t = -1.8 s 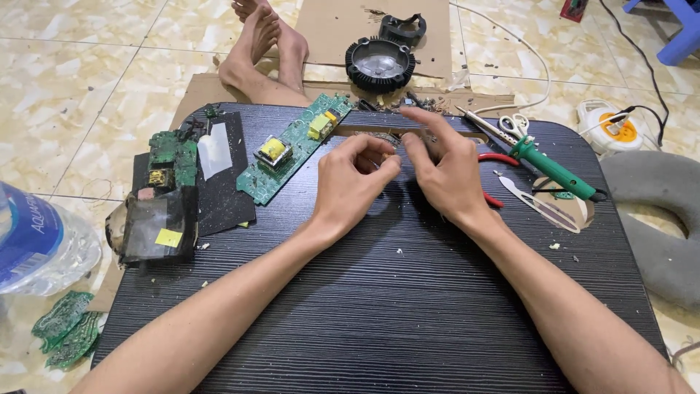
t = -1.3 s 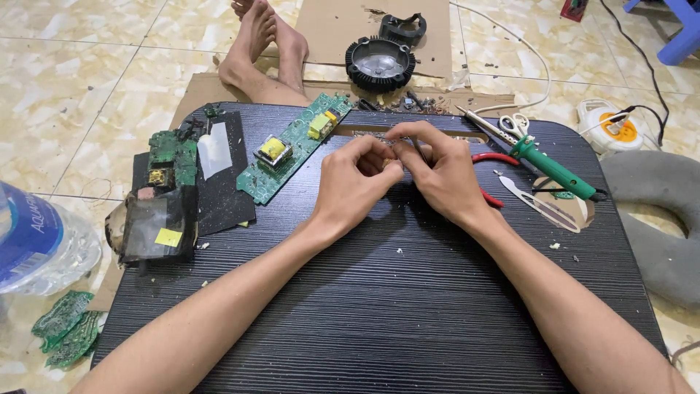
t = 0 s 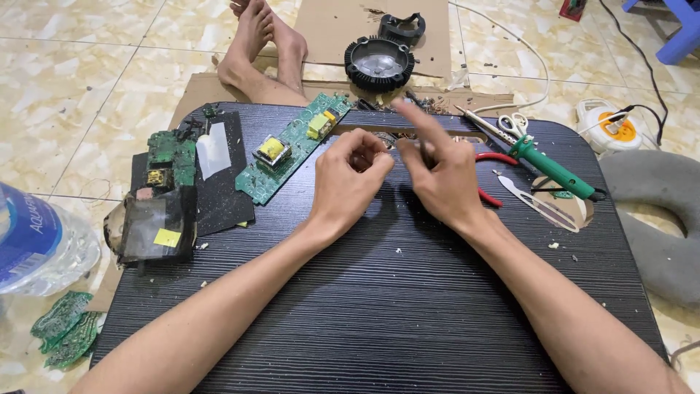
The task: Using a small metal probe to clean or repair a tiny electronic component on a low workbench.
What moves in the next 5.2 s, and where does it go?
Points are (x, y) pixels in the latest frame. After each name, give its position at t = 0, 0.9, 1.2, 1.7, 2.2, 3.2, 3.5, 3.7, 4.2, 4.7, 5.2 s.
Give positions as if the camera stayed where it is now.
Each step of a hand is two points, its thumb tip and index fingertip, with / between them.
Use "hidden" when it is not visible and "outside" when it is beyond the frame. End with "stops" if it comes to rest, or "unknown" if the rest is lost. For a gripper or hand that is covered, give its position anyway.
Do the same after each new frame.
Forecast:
small copper-wound coil component: (378, 154) (380, 147) (380, 146) (377, 143) (386, 134) (386, 135) (373, 133) (372, 132) (375, 129) (383, 135) (384, 133)
metal tweezers: (424, 154) (417, 158) (416, 159) (454, 164) (449, 165) (438, 166) (448, 164) (450, 163) (438, 164) (436, 172) (431, 175)
left hand: (384, 159)/(386, 157) (390, 150)/(381, 141) (391, 150)/(382, 141) (385, 149)/(379, 141) (388, 142)/(383, 128) (390, 138)/(390, 124) (376, 136)/(375, 122) (376, 135)/(374, 118) (378, 135)/(379, 117) (386, 143)/(383, 126) (386, 140)/(382, 123)
right hand: (401, 137)/(390, 98) (400, 150)/(383, 141) (397, 150)/(386, 143) (451, 116)/(445, 107) (394, 141)/(382, 120) (417, 128)/(407, 126) (433, 120)/(426, 119) (444, 117)/(437, 113) (417, 128)/(412, 123) (396, 138)/(393, 131) (396, 147)/(393, 145)

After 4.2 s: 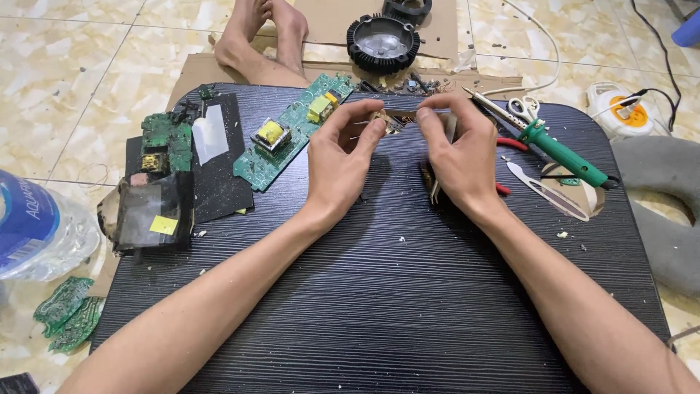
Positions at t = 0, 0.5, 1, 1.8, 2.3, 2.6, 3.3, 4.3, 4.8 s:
small copper-wound coil component: (378, 116) (386, 122) (388, 120) (384, 115) (390, 126) (393, 123) (400, 114) (391, 122) (390, 121)
metal tweezers: (444, 153) (442, 161) (436, 165) (439, 166) (444, 171) (444, 170) (444, 167) (444, 166) (419, 131)
left hand: (382, 122)/(383, 103) (390, 131)/(387, 113) (390, 127)/(386, 109) (389, 124)/(384, 104) (395, 136)/(396, 115) (394, 135)/(381, 107) (390, 129)/(395, 130) (391, 129)/(395, 109) (394, 121)/(395, 109)
right hand: (423, 115)/(418, 109) (401, 126)/(398, 118) (400, 135)/(397, 132) (409, 127)/(397, 121) (399, 141)/(396, 108) (400, 134)/(399, 112) (407, 124)/(406, 107) (414, 133)/(417, 95) (446, 88)/(442, 97)

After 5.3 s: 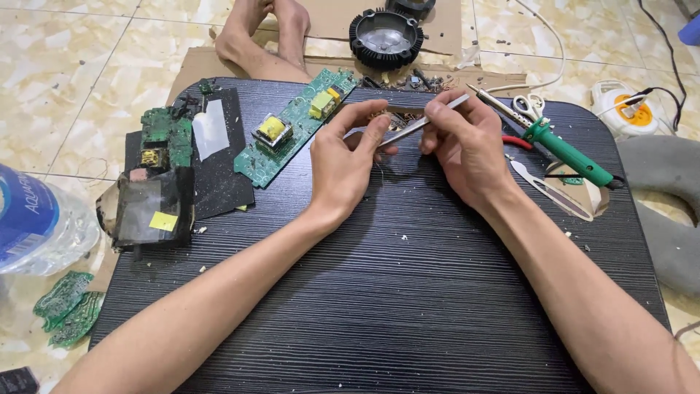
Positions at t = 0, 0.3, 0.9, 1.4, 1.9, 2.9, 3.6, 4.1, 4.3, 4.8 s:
small copper-wound coil component: (383, 116) (387, 119) (396, 126) (392, 128) (389, 128) (397, 133) (396, 133) (398, 137) (398, 140) (407, 146)
metal tweezers: (424, 120) (451, 105) (452, 112) (455, 113) (453, 116) (457, 110) stops
left hand: (387, 117)/(386, 103) (377, 109)/(382, 103) (410, 142)/(404, 109) (397, 136)/(401, 113) (389, 134)/(397, 115) (393, 138)/(405, 119) (388, 137)/(408, 120) (390, 141)/(409, 125) (394, 144)/(412, 128) (399, 147)/(419, 133)
right hand: (430, 103)/(432, 103) (445, 94)/(430, 104) (440, 111)/(430, 107) (442, 115)/(430, 112) (433, 117)/(425, 112) (441, 112)/(431, 114) (436, 115)/(430, 116) (434, 117)/(430, 116) (433, 119)/(429, 120) (437, 117)/(432, 123)

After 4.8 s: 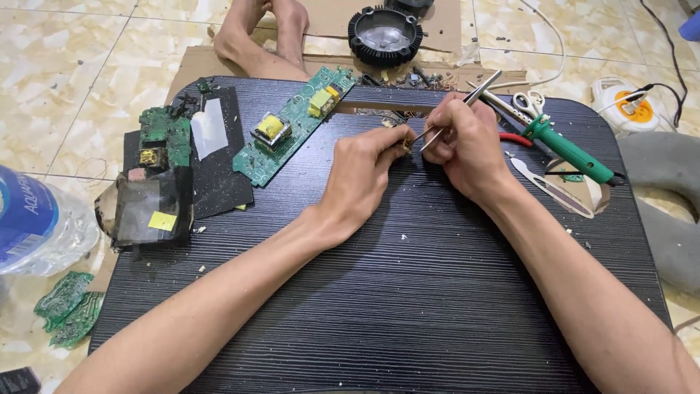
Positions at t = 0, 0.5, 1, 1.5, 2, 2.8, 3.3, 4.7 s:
small copper-wound coil component: (407, 143) (408, 137) (406, 129) (402, 128) (398, 127) (407, 134) (405, 133) (399, 126)
metal tweezers: (459, 109) (463, 109) (462, 108) (464, 111) (461, 113) (461, 107) (459, 110) (434, 126)
left hand: (399, 145)/(419, 130) (401, 145)/(416, 123) (397, 129)/(407, 107) (392, 126)/(409, 109) (390, 126)/(408, 110) (402, 136)/(418, 119) (391, 126)/(416, 117) (404, 130)/(407, 113)
right hand: (437, 114)/(432, 120) (446, 109)/(441, 117) (439, 112)/(436, 110) (436, 112)/(434, 110) (432, 113)/(429, 112) (439, 110)/(433, 117) (448, 112)/(442, 116) (408, 132)/(407, 125)

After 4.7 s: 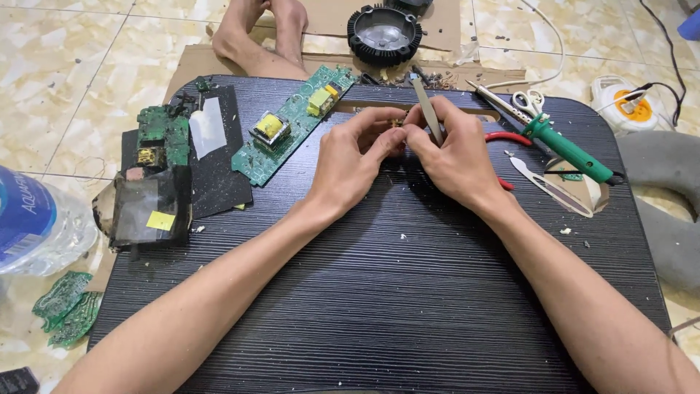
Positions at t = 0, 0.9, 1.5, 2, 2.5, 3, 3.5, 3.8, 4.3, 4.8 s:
metal tweezers: (433, 125) (439, 116) (436, 118) (434, 121) (433, 118) (430, 134) (428, 132) (471, 109) (433, 130) (471, 110)
left hand: (403, 129)/(406, 112) (392, 131)/(398, 116) (397, 133)/(399, 118) (392, 133)/(393, 121) (399, 130)/(399, 126) (400, 128)/(394, 126) (404, 131)/(395, 127) (399, 129)/(394, 130) (399, 129)/(392, 129) (404, 130)/(399, 127)
right hand: (408, 131)/(406, 124) (418, 115)/(412, 113) (415, 117)/(412, 122) (406, 123)/(407, 107) (416, 122)/(412, 127) (407, 131)/(404, 121) (410, 129)/(401, 113) (450, 102)/(447, 101) (408, 133)/(402, 124) (452, 96)/(445, 98)

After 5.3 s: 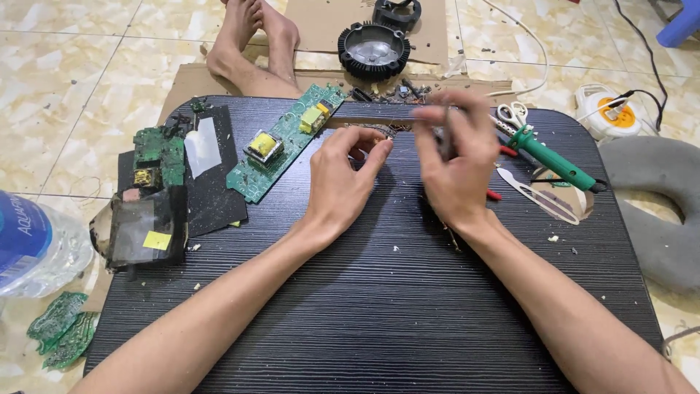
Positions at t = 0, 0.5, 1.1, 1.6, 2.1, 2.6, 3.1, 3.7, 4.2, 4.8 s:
metal tweezers: (446, 140) (445, 130) (418, 145) (414, 156) (412, 151) (462, 124) (486, 126) (435, 143) (434, 139) (417, 145)
left hand: (390, 144)/(384, 142) (387, 143)/(384, 145) (388, 146)/(385, 149) (390, 149)/(387, 153) (387, 153)/(388, 157) (379, 142)/(378, 150) (363, 127)/(363, 134) (386, 139)/(379, 128) (386, 143)/(383, 127) (384, 141)/(371, 131)
right hand: (417, 120)/(413, 112) (424, 116)/(415, 114) (403, 137)/(389, 96) (395, 142)/(364, 124) (395, 140)/(372, 132) (450, 113)/(439, 112) (463, 126)/(453, 132) (397, 141)/(392, 133) (399, 138)/(396, 131) (391, 150)/(388, 143)

